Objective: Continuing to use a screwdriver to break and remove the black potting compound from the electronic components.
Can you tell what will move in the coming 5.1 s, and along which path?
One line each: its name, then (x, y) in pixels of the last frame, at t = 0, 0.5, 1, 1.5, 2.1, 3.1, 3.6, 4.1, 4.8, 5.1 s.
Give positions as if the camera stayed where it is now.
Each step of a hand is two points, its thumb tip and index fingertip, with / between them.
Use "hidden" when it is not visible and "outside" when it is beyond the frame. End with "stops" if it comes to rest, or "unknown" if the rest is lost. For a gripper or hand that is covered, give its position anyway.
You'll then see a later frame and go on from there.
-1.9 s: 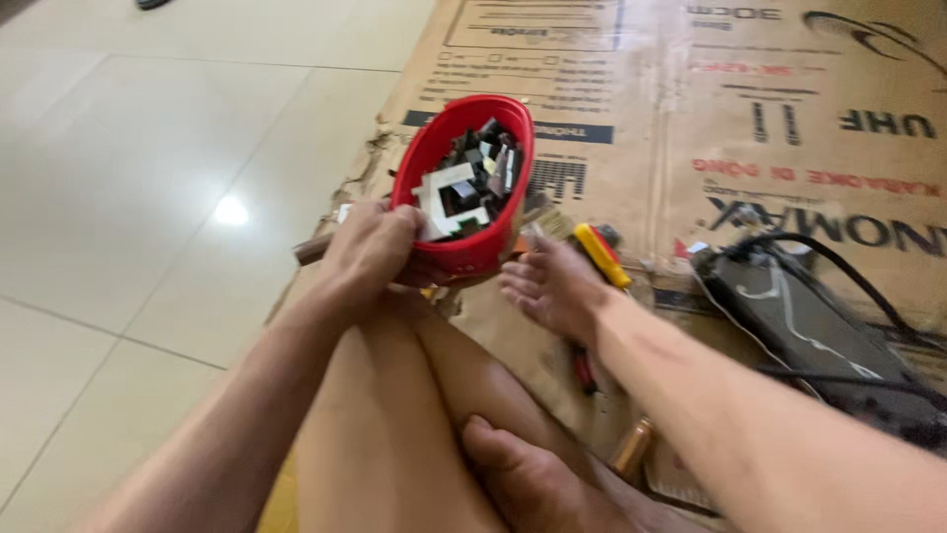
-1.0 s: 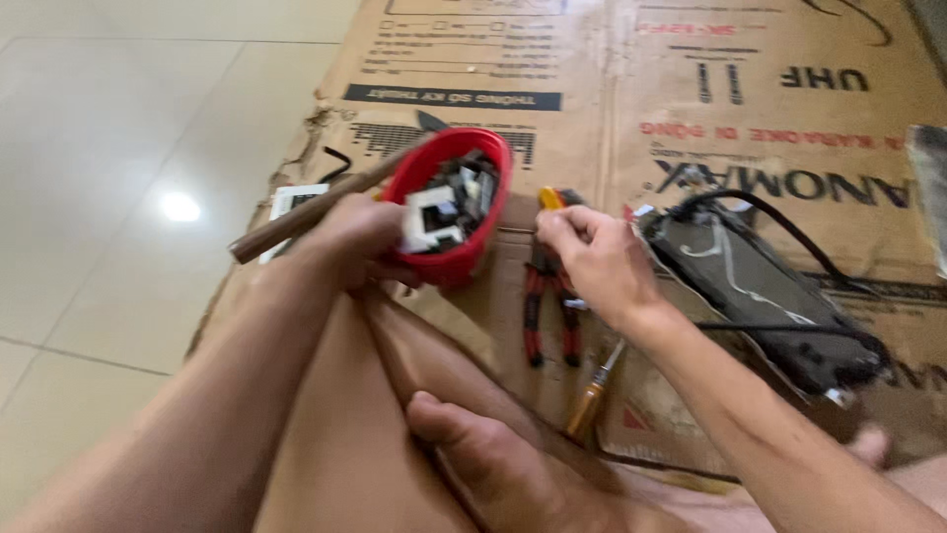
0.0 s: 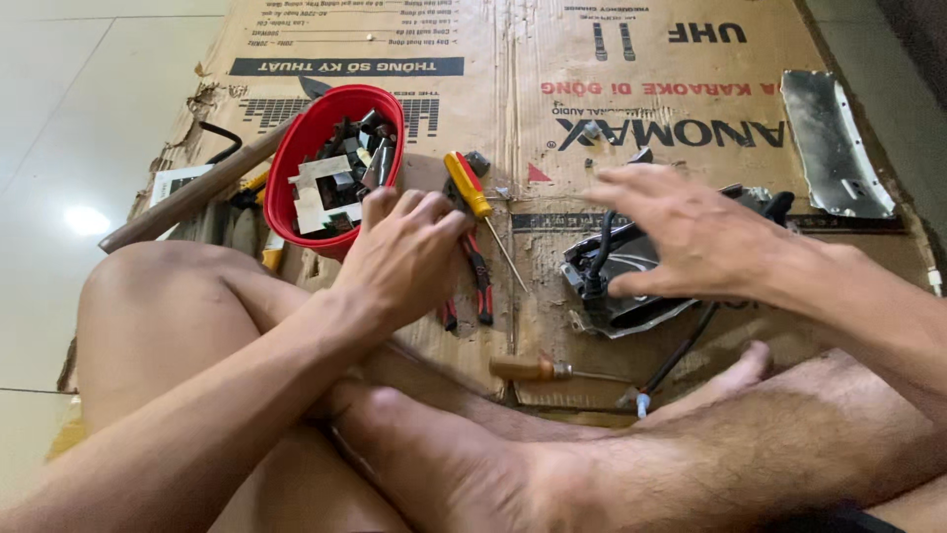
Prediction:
metal power supply with black potting and cables: (673, 266) (673, 261) (674, 252) (669, 249) (665, 282) (663, 286) (665, 296) (672, 293) (669, 280) (670, 284)
screwdriver with amber handle: (556, 370) (556, 370) (556, 370) (556, 370) (556, 370) (533, 311) (518, 274) hidden hidden hidden
left hand: (457, 245)/(469, 230) (496, 276)/(499, 249) (495, 285)/(482, 261) (494, 281)/(488, 265) (484, 288)/(476, 273) (549, 369)/(553, 342) (529, 278)/(522, 284) (555, 229)/(532, 245) (573, 223)/(566, 233) (578, 244)/(558, 259)
right hand: (611, 296)/(581, 193) (657, 363)/(614, 238) (596, 306)/(631, 245) (593, 303)/(627, 234) (612, 350)/(618, 258) (601, 339)/(622, 270) (602, 352)/(617, 210) (599, 354)/(616, 241) (584, 349)/(608, 242) (587, 355)/(605, 250)

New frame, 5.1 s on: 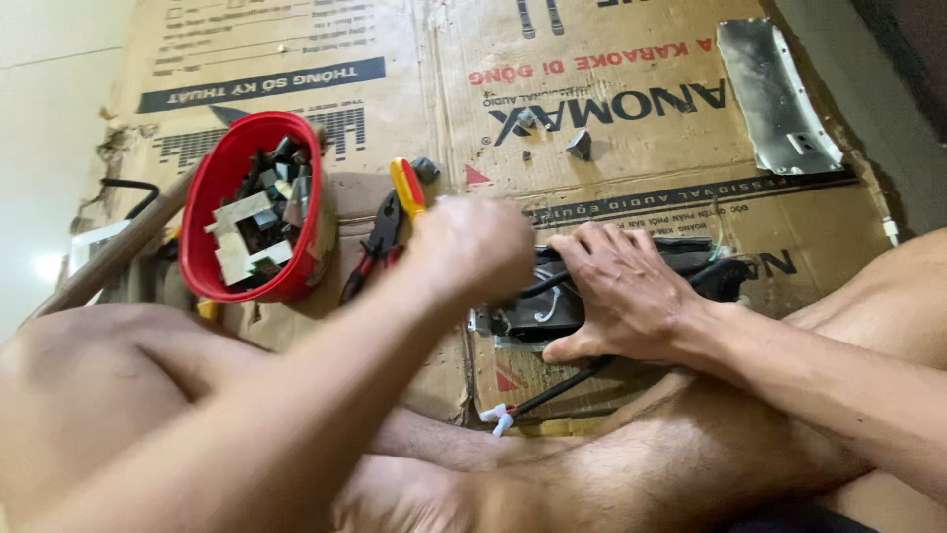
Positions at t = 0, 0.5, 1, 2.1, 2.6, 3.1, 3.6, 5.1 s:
left hand: (521, 251)/(506, 267) (506, 263)/(502, 286) (483, 316)/(477, 333) (483, 314)/(482, 321) (460, 275)/(459, 285) (477, 263)/(471, 272) (477, 317)/(485, 318) (487, 312)/(487, 314)
right hand: (545, 362)/(554, 250) (543, 358)/(560, 249) (535, 361)/(552, 247) (536, 361)/(544, 244) (532, 370)/(540, 245) (541, 361)/(539, 243) (543, 360)/(539, 241) (559, 379)/(522, 245)

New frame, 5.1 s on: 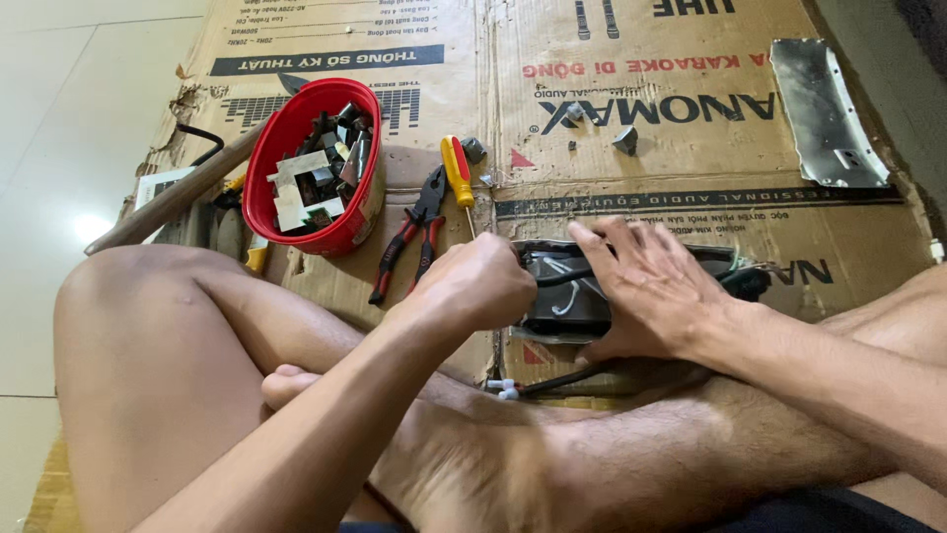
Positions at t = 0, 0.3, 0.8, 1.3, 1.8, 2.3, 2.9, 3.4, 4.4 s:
metal power supply with black potting and cables: (633, 290) (615, 267) (626, 172) (604, 181) (633, 254) (619, 264) (625, 264) (628, 273) (612, 276)
screwdriver with amber handle: hidden hidden (413, 261) (417, 251) (440, 263) (436, 266) (469, 248) (464, 257) (482, 195)
left hand: (523, 279)/(519, 287) (533, 267)/(521, 277) (426, 263)/(437, 242) (424, 255)/(427, 240) (450, 264)/(457, 250) (449, 268)/(452, 256) (480, 247)/(489, 253) (495, 274)/(486, 269) (499, 207)/(472, 205)
right hand: (582, 362)/(558, 226) (579, 324)/(563, 222) (603, 101)/(548, 125) (547, 238)/(569, 143) (603, 315)/(577, 207) (602, 321)/(555, 215) (554, 315)/(570, 215) (535, 271)/(551, 245) (543, 302)/(582, 197)

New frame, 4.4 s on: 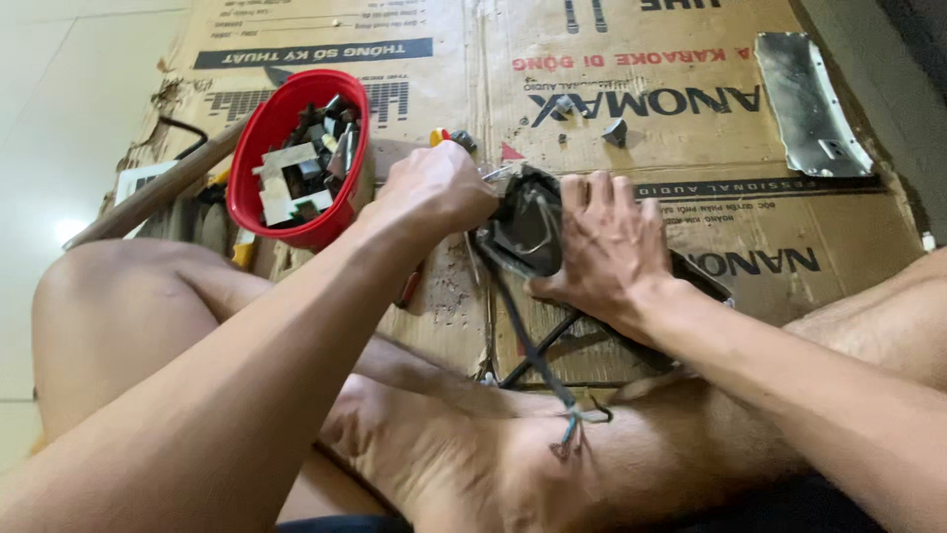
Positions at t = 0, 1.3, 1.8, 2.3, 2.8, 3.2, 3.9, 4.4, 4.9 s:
metal power supply with black potting and cables: (604, 266) (595, 267) (604, 272) (600, 275) (599, 276) (610, 278) (609, 288) (600, 275) (593, 276)
left hand: (490, 197)/(463, 197) (527, 158)/(521, 177) (522, 186)/(514, 205) (526, 163)/(511, 180) (536, 163)/(530, 168) (505, 217)/(505, 226) (545, 202)/(537, 212) (499, 198)/(494, 216) (529, 160)/(520, 176)
right hand: (536, 294)/(573, 188) (516, 265)/(578, 194) (515, 268)/(574, 206) (516, 271)/(576, 201) (514, 273)/(579, 201) (514, 271)/(576, 205) (532, 276)/(567, 208) (512, 278)/(575, 202) (510, 276)/(577, 203)

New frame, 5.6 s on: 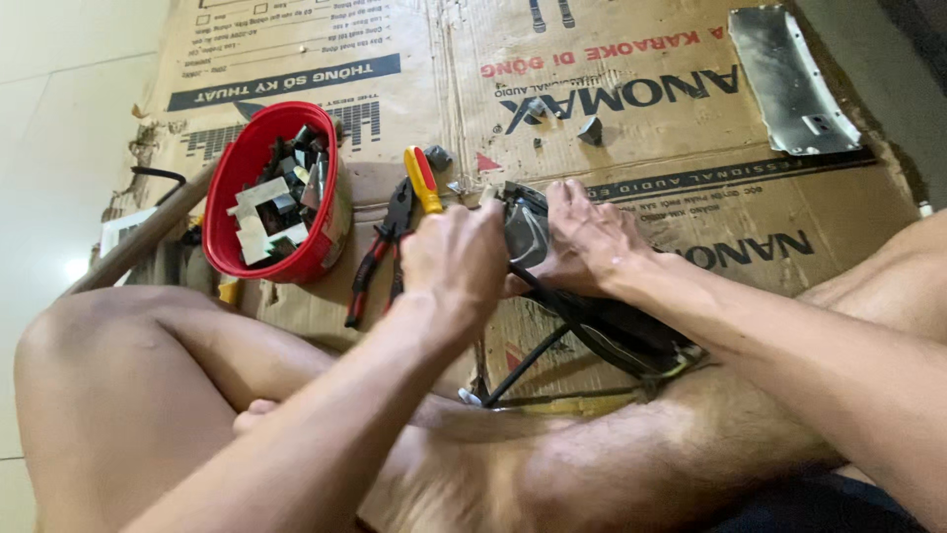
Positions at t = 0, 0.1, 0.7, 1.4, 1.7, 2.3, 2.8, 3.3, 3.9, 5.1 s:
metal power supply with black potting and cables: (592, 281) (591, 284) (588, 276) (577, 275) (583, 282) (582, 271) (543, 178) (633, 220) (655, 242) (664, 249)
screwdriver with amber handle: (476, 216) (478, 216) (492, 212) hidden hidden (446, 232) (400, 257) (420, 309) (448, 339) (448, 339)
pliers with red and black handles: (386, 247) (386, 247) (386, 247) (386, 247) (386, 247) (386, 247) (386, 247) (386, 247) (398, 246) (459, 240)
left hand: (498, 270)/(485, 246) (495, 253)/(488, 246) (480, 232)/(482, 221) (491, 202)/(478, 219) (479, 199)/(472, 215) (465, 228)/(472, 231) (437, 249)/(446, 255) (439, 269)/(434, 261) (429, 245)/(399, 235) (484, 271)/(440, 256)
right hand: (540, 271)/(564, 207) (502, 288)/(554, 207) (519, 272)/(553, 199) (482, 281)/(547, 194) (494, 293)/(554, 206) (497, 283)/(551, 203) (521, 93)/(502, 144) (560, 234)/(605, 146) (559, 266)/(599, 184) (563, 260)/(598, 189)

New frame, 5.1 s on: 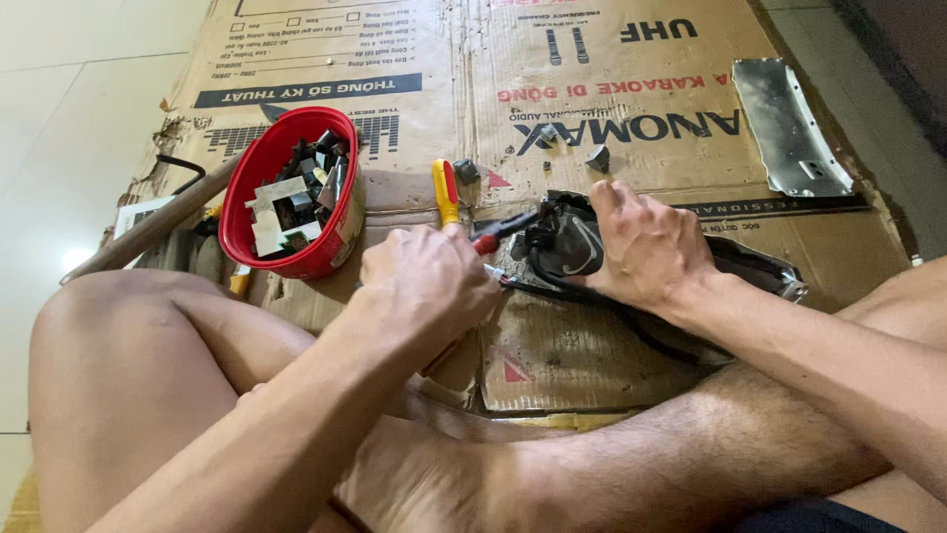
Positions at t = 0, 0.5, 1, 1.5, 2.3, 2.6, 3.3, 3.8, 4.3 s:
metal power supply with black potting and cables: (661, 272) (663, 273) (662, 271) (663, 270) (626, 279) (631, 286) (626, 290) stops
pliers with red and black handles: (466, 247) (469, 242) (465, 258) (487, 246) (432, 292) (451, 291) (438, 277) (433, 282) (433, 233)
left hand: (487, 280)/(446, 263) (486, 264)/(442, 238) (469, 263)/(448, 260) (456, 250)/(451, 249) (413, 320)/(402, 328) (448, 297)/(440, 318) (417, 294)/(415, 292) (412, 302)/(412, 304) (412, 248)/(396, 234)
right hand: (564, 277)/(602, 211) (562, 278)/(604, 216) (561, 277)/(604, 216) (562, 268)/(602, 220) (551, 317)/(563, 230) (552, 319)/(563, 234) (544, 315)/(565, 240) (543, 330)/(562, 245) (545, 340)/(560, 256)

